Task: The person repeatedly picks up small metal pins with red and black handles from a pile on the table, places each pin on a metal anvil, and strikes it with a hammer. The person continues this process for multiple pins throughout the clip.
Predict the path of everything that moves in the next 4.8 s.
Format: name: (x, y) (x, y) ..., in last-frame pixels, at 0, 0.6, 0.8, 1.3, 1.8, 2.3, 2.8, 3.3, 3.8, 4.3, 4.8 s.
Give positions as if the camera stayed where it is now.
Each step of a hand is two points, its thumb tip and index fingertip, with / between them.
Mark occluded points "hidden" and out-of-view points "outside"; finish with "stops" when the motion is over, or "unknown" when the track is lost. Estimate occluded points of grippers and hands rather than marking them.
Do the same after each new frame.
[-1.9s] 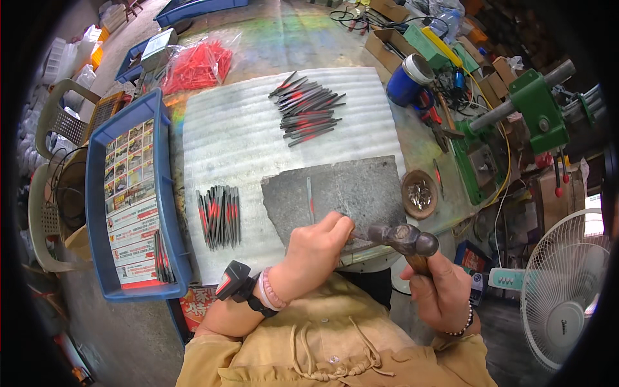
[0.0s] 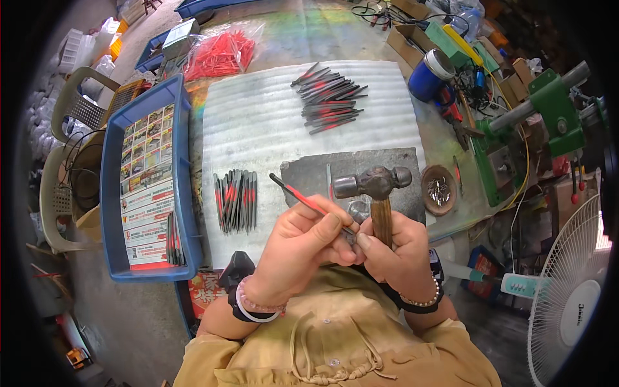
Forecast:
ball-peen hammer with wooden handle: (380, 205) (408, 195) (405, 195) (399, 196) (402, 193) (405, 194) (402, 197) (396, 197) (391, 198) (387, 198) (462, 198)
red and black metal tweezers: (309, 203) (301, 186) (304, 184) (321, 197) (321, 197) (321, 197) (321, 197) (325, 194) (330, 189) stops
red and black metal tweezers: hidden hidden hidden hidden hidden hidden hidden hidden hidden (325, 131) (282, 190)
left hand: (329, 214)/(343, 217) (320, 220)/(315, 213) (319, 213)/(308, 187) (337, 227)/(328, 192) (403, 367)/(418, 349) (388, 363)/(403, 344) (305, 223)/(307, 206) (314, 211)/(315, 197) (314, 148)/(313, 138) (310, 134)/(304, 129) (255, 190)/(258, 181)
right hand: (359, 240)/(357, 235) (396, 213)/(393, 209) (394, 216)/(390, 212) (392, 216)/(388, 214) (392, 213)/(389, 209) (393, 213)/(390, 209) (389, 217)/(388, 212) (386, 219)/(386, 213) (384, 217)/(385, 213) (384, 217)/(384, 212) (447, 208)/(446, 202)

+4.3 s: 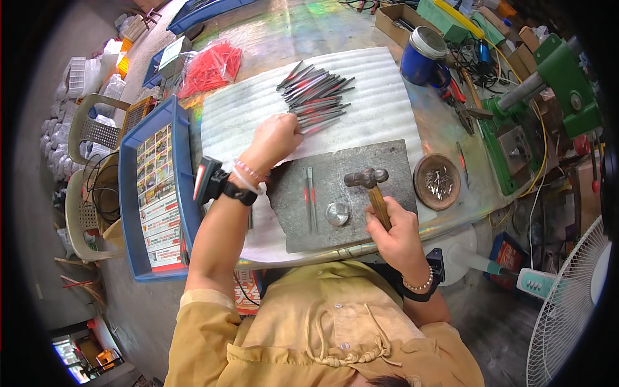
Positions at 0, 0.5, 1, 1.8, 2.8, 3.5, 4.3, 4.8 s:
ball-peen hammer with wooden handle: (374, 195) (461, 192) (448, 166) (466, 164) (376, 208) (364, 238) (381, 197) (378, 197)
red and black metal tweezers: (314, 130) (256, 199) (285, 217) (268, 221) (302, 218) (304, 220) (303, 200) (309, 207)
left hand: (299, 135)/(294, 130) (233, 202)/(234, 193) (279, 220)/(281, 214) (290, 224)/(293, 219) (305, 225)/(318, 219) (308, 224)/(318, 219) (324, 213)/(325, 210) (328, 214)/(330, 214)
right hand: (371, 216)/(373, 211) (444, 204)/(443, 197) (438, 182)/(448, 174) (451, 179)/(452, 182) (343, 241)/(347, 240) (331, 238)/(343, 228) (369, 214)/(371, 208) (368, 216)/(370, 209)

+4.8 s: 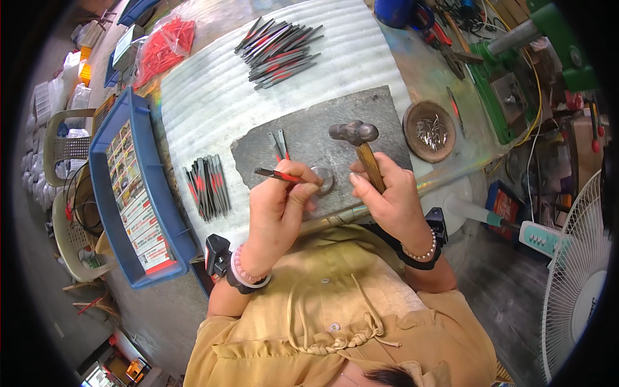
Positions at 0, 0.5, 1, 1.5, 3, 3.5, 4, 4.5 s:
ball-peen hammer with wooden handle: (365, 154) (364, 154) (345, 207) (400, 214) (332, 190) (359, 193) (294, 232) (278, 249)
red and black metal tweezers: (286, 177) (289, 177) hidden hidden (255, 196) (272, 164) (276, 170) (276, 170)
left hand: (309, 181)/(311, 182) (308, 183)/(312, 183) (320, 211)/(324, 194) (327, 194)/(328, 189) (278, 205)/(296, 203) (286, 184)/(264, 151) (295, 215)/(288, 173) (275, 219)/(276, 181)
right hand: (355, 178)/(357, 168) (355, 179)/(358, 169) (331, 221)/(342, 204) (394, 245)/(392, 211) (320, 224)/(324, 228) (352, 223)/(344, 206) (313, 263)/(313, 226) (519, 233)/(531, 241)

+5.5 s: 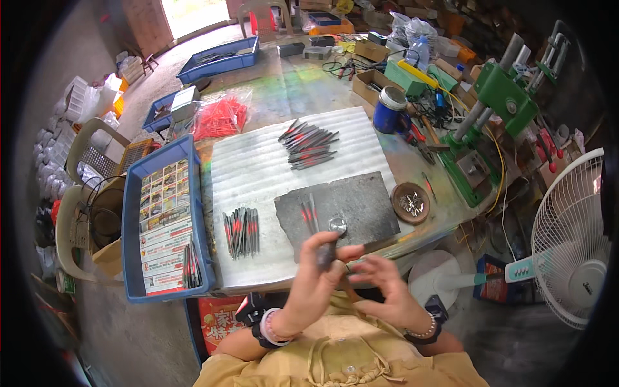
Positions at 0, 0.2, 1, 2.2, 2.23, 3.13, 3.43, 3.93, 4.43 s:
ball-peen hammer with wooden handle: (339, 273) (361, 263) (386, 215) (372, 216) (366, 221) (419, 197) stops
red and black metal tweezers: hidden hidden (313, 171) (326, 244) (323, 246) (288, 245) (279, 241) (268, 232) (273, 236)
left hand: (337, 262)/(335, 235) (361, 274)/(357, 233) (298, 180)/(295, 174) (311, 252)/(311, 241) (311, 252)/(312, 241) (299, 246)/(299, 238) (293, 245)/(294, 241) (286, 239)/(288, 235) (290, 242)/(291, 238)
right hand: (359, 300)/(368, 257) (344, 285)/(344, 248) (377, 225)/(372, 219) (350, 238)/(355, 240) (345, 243)/(349, 246) (415, 206)/(421, 206) stops

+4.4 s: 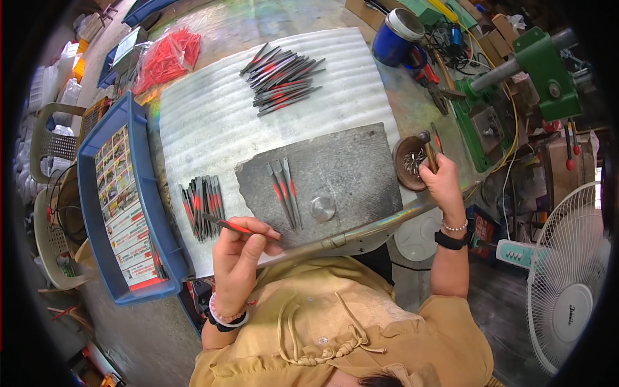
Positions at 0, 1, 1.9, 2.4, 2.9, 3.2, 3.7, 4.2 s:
ball-peen hammer with wooden handle: (429, 155) (445, 159) (340, 214) (336, 211) (338, 205) (347, 213) (372, 200) (368, 192)
red and black metal tweezers: (238, 228) (243, 224) (255, 220) (261, 221) (258, 230) (263, 230) (255, 210) (289, 200)
left hand: (261, 236)/(262, 227) (261, 232)/(263, 222) (273, 234)/(282, 226) (272, 233)/(283, 228) (290, 247)/(292, 239) (288, 240)/(292, 235) (276, 219)/(280, 216) (311, 209)/(314, 209)
right hand: (421, 166)/(425, 167) (430, 166)/(433, 167) (318, 251)/(315, 242) (310, 252)/(317, 239) (313, 248)/(320, 234) (315, 247)/(323, 234) (357, 214)/(357, 201) (355, 210)/(355, 202)

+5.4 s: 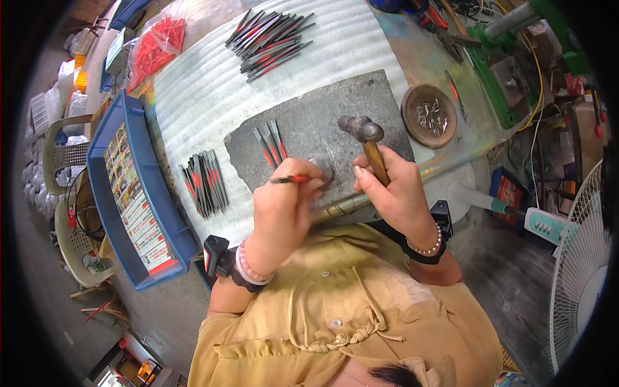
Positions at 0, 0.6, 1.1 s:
ball-peen hammer with wooden handle: (371, 152) (363, 182) (450, 244)
left hand: (308, 178)/(315, 174) (321, 192)/(329, 181) (324, 186)/(330, 178)
right hand: (362, 170)/(361, 164) (338, 213)/(336, 173) (412, 264)/(414, 225)

